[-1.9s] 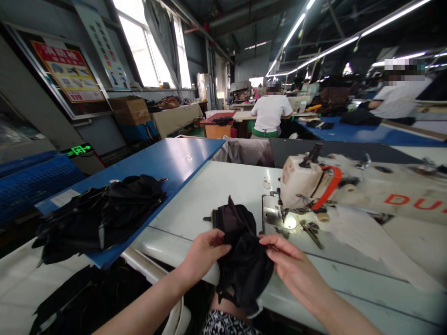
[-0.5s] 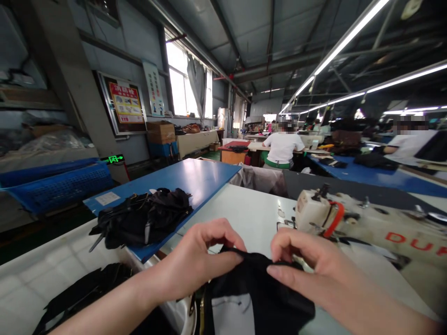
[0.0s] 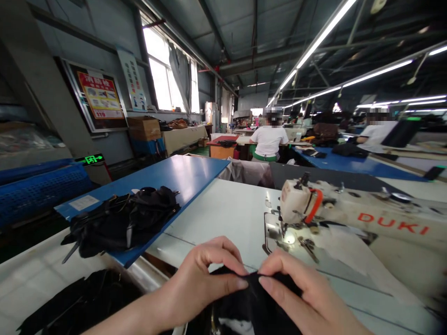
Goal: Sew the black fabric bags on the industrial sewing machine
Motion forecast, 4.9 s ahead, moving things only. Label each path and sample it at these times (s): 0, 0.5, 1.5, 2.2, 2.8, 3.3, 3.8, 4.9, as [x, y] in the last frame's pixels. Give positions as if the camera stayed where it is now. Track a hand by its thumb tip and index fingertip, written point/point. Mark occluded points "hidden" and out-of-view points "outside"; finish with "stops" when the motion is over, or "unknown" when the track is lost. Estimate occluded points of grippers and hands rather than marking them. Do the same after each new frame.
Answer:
black fabric bag with gray tabs: [248, 307] [262, 309] [260, 301] [259, 296] [251, 288] [237, 239] [244, 243] [250, 241]
left hand: [247, 284]/[246, 279] [256, 297]/[247, 294] [258, 280]/[259, 283] [263, 293]/[262, 287] [236, 250]/[242, 250] [267, 230]/[266, 232] [279, 239]/[279, 241] [282, 233]/[280, 236]

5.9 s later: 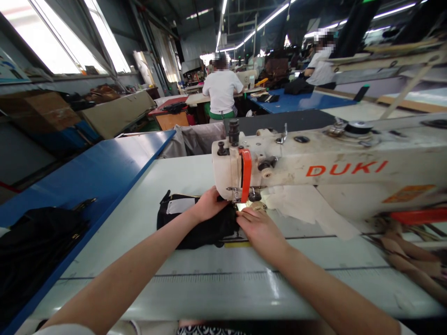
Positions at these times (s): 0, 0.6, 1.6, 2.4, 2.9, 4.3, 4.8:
left hand: [228, 201]/[233, 195] [227, 201]/[233, 197] [212, 222]/[214, 212] [211, 193]/[208, 191] [221, 202]/[214, 201] [227, 224]/[233, 222] [229, 222]/[230, 221]
right hand: [242, 223]/[237, 226] [240, 224]/[236, 226] [242, 229]/[236, 233] [241, 229]/[225, 225] [239, 232]/[225, 229] [241, 238]/[230, 236] [240, 240]/[230, 236]

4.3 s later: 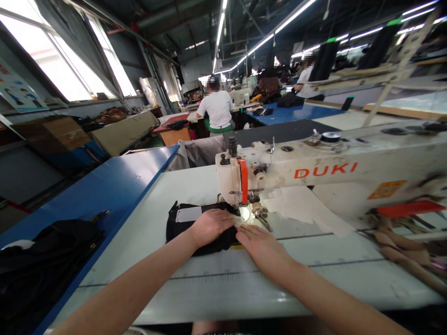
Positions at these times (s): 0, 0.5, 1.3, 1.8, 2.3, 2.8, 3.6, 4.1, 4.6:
left hand: [232, 226]/[237, 225] [233, 225]/[234, 224] [238, 225]/[236, 225] [237, 223]/[238, 221] [238, 223]/[237, 221] [240, 220]/[238, 222] [235, 231]/[243, 228] [231, 232]/[240, 227] [231, 231]/[240, 225]
right hand: [246, 240]/[236, 239] [245, 241]/[235, 238] [245, 243]/[235, 238] [246, 244]/[235, 238] [246, 243]/[234, 238] [249, 248]/[236, 241] [257, 237]/[244, 235] [249, 229]/[241, 228] [249, 228]/[241, 227]

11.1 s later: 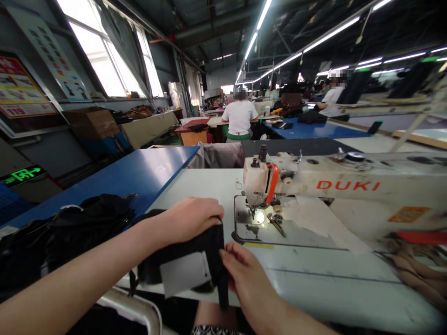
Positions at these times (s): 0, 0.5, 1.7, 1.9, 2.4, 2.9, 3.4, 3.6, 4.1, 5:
black fabric bag with gray tabs: [183, 259] [216, 238] [222, 227] [224, 223] [223, 221] stops
left hand: [221, 222]/[220, 226] [250, 225]/[250, 225] [251, 212]/[252, 204] [250, 210]/[251, 202] [250, 209]/[251, 203] [236, 234]/[235, 224] [244, 220]/[243, 220] [256, 227]/[258, 227] [255, 224]/[258, 226] [253, 227]/[254, 228]
right hand: [220, 248]/[223, 258] [251, 247]/[258, 253] [261, 236]/[253, 234] [262, 233]/[254, 231] [264, 233]/[255, 232] [266, 236]/[251, 230] [267, 238]/[251, 233] [266, 239]/[254, 236] stops

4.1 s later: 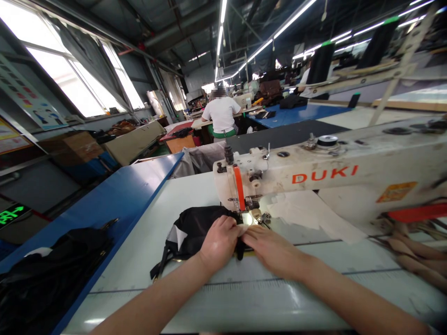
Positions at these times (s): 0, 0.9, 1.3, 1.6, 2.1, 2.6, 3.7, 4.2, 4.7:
left hand: [238, 231]/[243, 232] [238, 234]/[240, 234] [239, 231]/[237, 233] [241, 233]/[239, 234] [239, 234]/[240, 232] [239, 233]/[237, 235] [240, 239]/[242, 231] stops
right hand: [252, 246]/[237, 243] [252, 246]/[240, 245] [255, 248]/[239, 243] [254, 247]/[241, 246] [253, 247]/[243, 245] [253, 247]/[243, 246] [254, 245]/[244, 249] [254, 234]/[244, 235] [253, 233]/[245, 233]

